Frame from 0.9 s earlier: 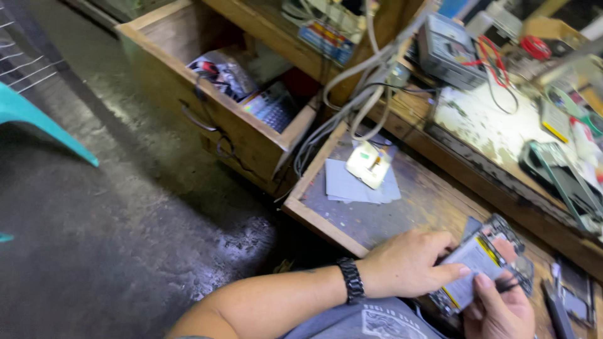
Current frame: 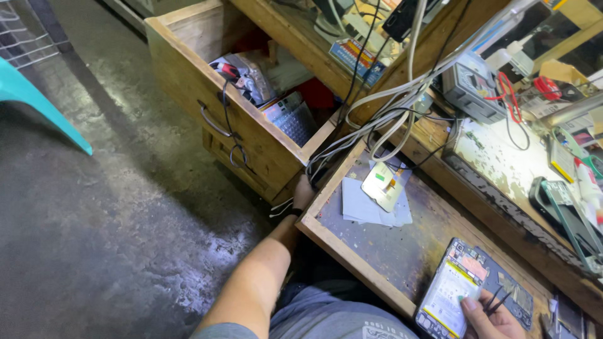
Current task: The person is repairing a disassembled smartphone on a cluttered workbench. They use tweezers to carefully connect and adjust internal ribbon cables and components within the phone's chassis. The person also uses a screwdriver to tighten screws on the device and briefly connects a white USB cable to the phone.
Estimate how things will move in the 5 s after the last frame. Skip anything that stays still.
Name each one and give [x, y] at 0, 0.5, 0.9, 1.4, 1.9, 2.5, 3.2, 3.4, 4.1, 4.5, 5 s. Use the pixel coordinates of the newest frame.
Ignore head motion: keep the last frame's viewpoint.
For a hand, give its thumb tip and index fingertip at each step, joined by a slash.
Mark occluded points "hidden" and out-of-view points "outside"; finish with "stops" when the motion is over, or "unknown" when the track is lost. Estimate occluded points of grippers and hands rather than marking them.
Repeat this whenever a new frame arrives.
opened smartphone with exposed battery: [452, 288] [452, 300] [500, 330] [485, 328] [476, 309] [529, 312] [542, 319] [541, 317] [550, 320] [556, 323] [558, 322]
black tweezers: [497, 301] [522, 322] outside outside [518, 325] outside outside outside outside stops
white USB cable: [282, 207] [286, 246] [292, 268] [531, 236] [518, 262] [516, 280] [545, 293] [544, 293] [552, 299] stops
left hand: [325, 181]/[313, 176] [287, 253]/[287, 256] [277, 278]/[273, 272] [407, 205]/[414, 194] [436, 245]/[434, 232] [463, 305]/[460, 299] [479, 315]/[477, 308] [478, 313]/[474, 306] stops
right hand: [467, 302]/[462, 288] [469, 311]/[467, 297] outside/[512, 322] [504, 338]/[494, 322] [495, 318]/[491, 308] [550, 329]/[542, 314] [557, 333]/[556, 317] [559, 334]/[558, 322] [561, 335]/[571, 321] [566, 338]/[575, 323] [563, 336]/[568, 327]

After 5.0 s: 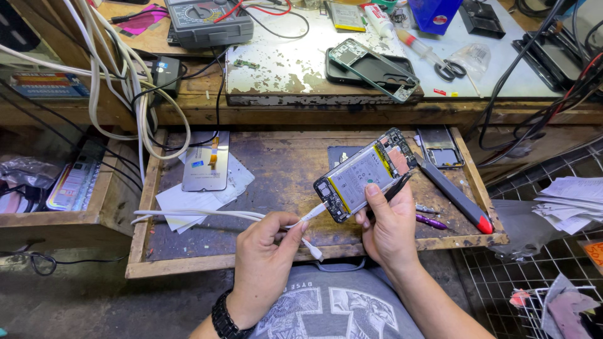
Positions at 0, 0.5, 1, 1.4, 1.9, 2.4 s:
opened smartphone with exposed battery: [366, 175] [363, 176] [361, 180] [348, 182] [348, 184] [326, 148]
black tweezers: [396, 188] [395, 189] [395, 191] [379, 189] [386, 182] [356, 139]
white USB cable: [249, 216] [268, 228] [335, 249] stops
left hand: [303, 225]/[299, 224] [294, 240]/[284, 216] [307, 213]/[302, 177] [324, 216]/[327, 202] [327, 214]/[329, 200] [328, 152]/[327, 139]
right hand: [372, 185]/[375, 171] [374, 187]/[383, 161] [374, 192]/[382, 159] [359, 192]/[358, 167] [365, 187]/[366, 165] [339, 138]/[336, 119]

